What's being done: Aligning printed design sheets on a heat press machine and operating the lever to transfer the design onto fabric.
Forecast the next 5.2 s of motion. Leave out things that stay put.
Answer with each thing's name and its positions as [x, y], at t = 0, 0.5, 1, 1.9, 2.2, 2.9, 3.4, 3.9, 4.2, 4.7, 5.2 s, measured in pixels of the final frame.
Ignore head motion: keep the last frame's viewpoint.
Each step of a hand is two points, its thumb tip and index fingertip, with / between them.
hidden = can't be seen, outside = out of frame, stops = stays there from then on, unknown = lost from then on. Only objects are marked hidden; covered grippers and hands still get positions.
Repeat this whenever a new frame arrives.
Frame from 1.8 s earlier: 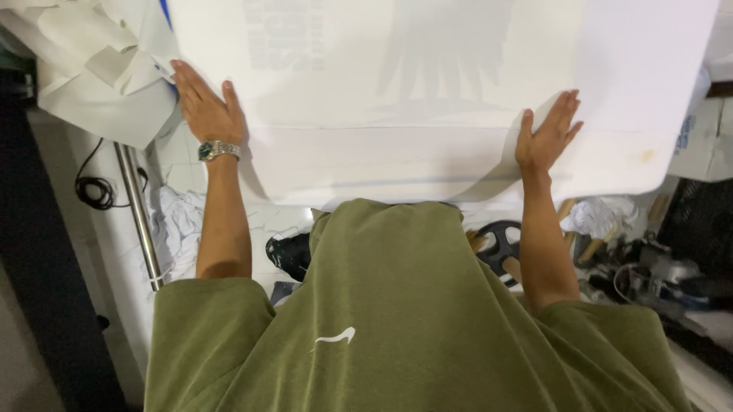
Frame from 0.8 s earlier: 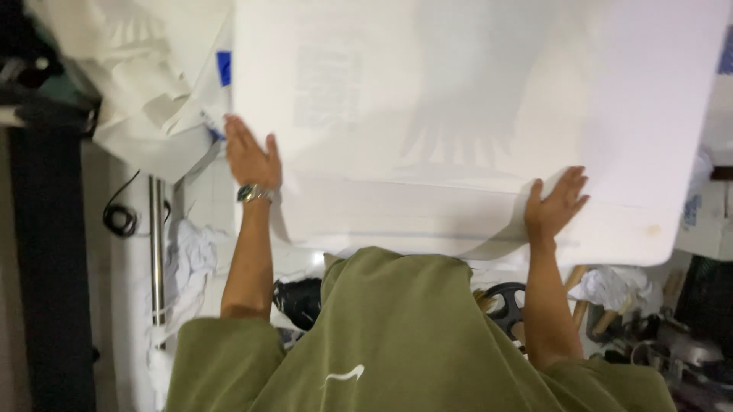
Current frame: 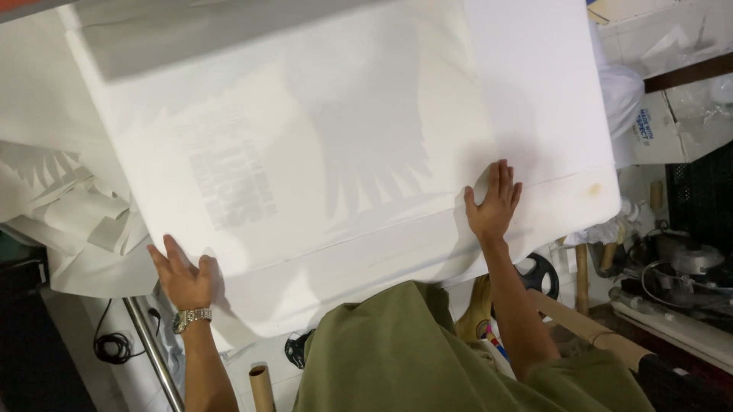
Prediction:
white printed transfer sheet: [298, 132] [308, 159] [314, 184] [325, 190] [321, 190] [328, 193] [333, 194] [336, 193] [336, 195] [334, 193] [317, 126]
left hand: [206, 258]/[165, 236] [204, 251]/[167, 236] [221, 264]/[179, 265] [216, 263]/[180, 265] [217, 263]/[178, 266] [209, 272]/[197, 266] [210, 270]/[198, 265] [211, 269]/[198, 264] [211, 267]/[198, 264] [209, 276]/[198, 262] [209, 267]/[181, 254]
right hand: [468, 187]/[495, 163] [521, 189]/[520, 178] [493, 194]/[497, 184] [494, 196]/[498, 189] [494, 193]/[496, 187] [507, 182]/[514, 185] [513, 185]/[514, 187] [514, 186]/[512, 188] [518, 189]/[512, 188] [511, 186]/[513, 185] [507, 180]/[505, 178]

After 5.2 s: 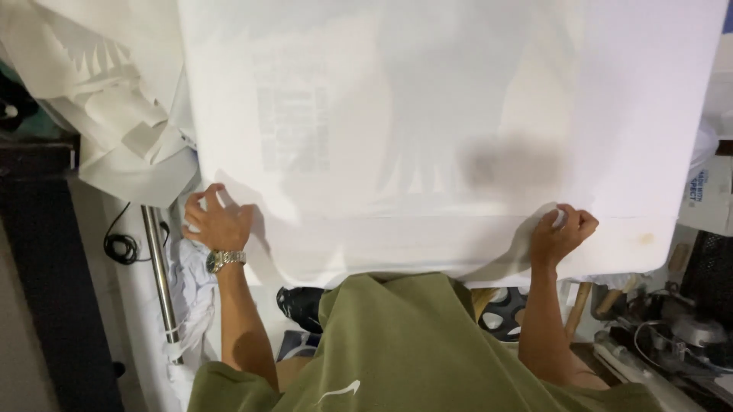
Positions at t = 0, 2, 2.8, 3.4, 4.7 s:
white padded sliding press bed: [447, 120] [441, 12] [444, 54] stops
black press lever with blue grip: hidden hidden outside [480, 31] [469, 57]
right hand: [561, 209]/[559, 206] [504, 76]/[502, 73] [542, 115]/[543, 104] [512, 58]/[501, 7] [483, 81]/[500, 31]

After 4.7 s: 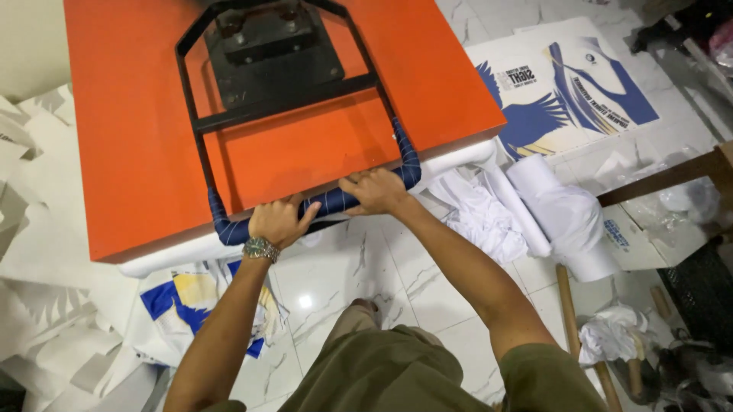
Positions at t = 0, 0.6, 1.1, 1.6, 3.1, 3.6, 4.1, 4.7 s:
left hand: [317, 205]/[300, 203] [277, 206]/[262, 213] [277, 203]/[261, 212] [278, 201]/[265, 208] [278, 203]/[263, 212] [276, 204]/[261, 215] [274, 202]/[257, 217] [280, 204]/[266, 210]

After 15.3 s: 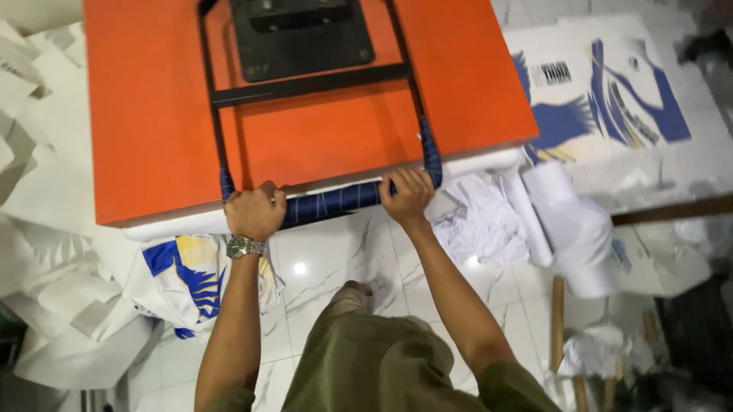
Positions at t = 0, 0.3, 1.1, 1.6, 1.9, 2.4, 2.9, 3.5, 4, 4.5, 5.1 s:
white padded sliding press bed: [326, 192] [326, 192] [326, 192] [326, 192] [326, 192] [326, 192] [326, 192] [326, 192] [334, 202] [337, 197] [349, 245]
orange heat press platen: [304, 69] [304, 69] [304, 69] [304, 69] [304, 69] [304, 69] [295, 42] [293, 53] [307, 96] [307, 96] hidden
black press lever with blue grip: [332, 201] [334, 201] [330, 194] [328, 192] [328, 191] [328, 194] [331, 194] [341, 193] [363, 122] hidden hidden
left hand: [277, 192]/[269, 203] [279, 188]/[271, 199] [276, 177]/[272, 172] [278, 176]/[273, 170] [280, 178]/[274, 178] [318, 187]/[293, 201] [310, 176]/[284, 191] [309, 226]/[314, 231] [312, 244]/[302, 219] [320, 286]/[308, 257] [214, 358]/[208, 349]
right hand: [386, 175]/[388, 181] [382, 175]/[384, 181] [379, 164]/[375, 171] [379, 162]/[373, 169] [379, 161]/[372, 168] [324, 201]/[354, 196] [322, 202]/[347, 188] [341, 205]/[354, 166] [337, 213]/[337, 188] [334, 274]/[330, 253] [358, 382]/[357, 362]

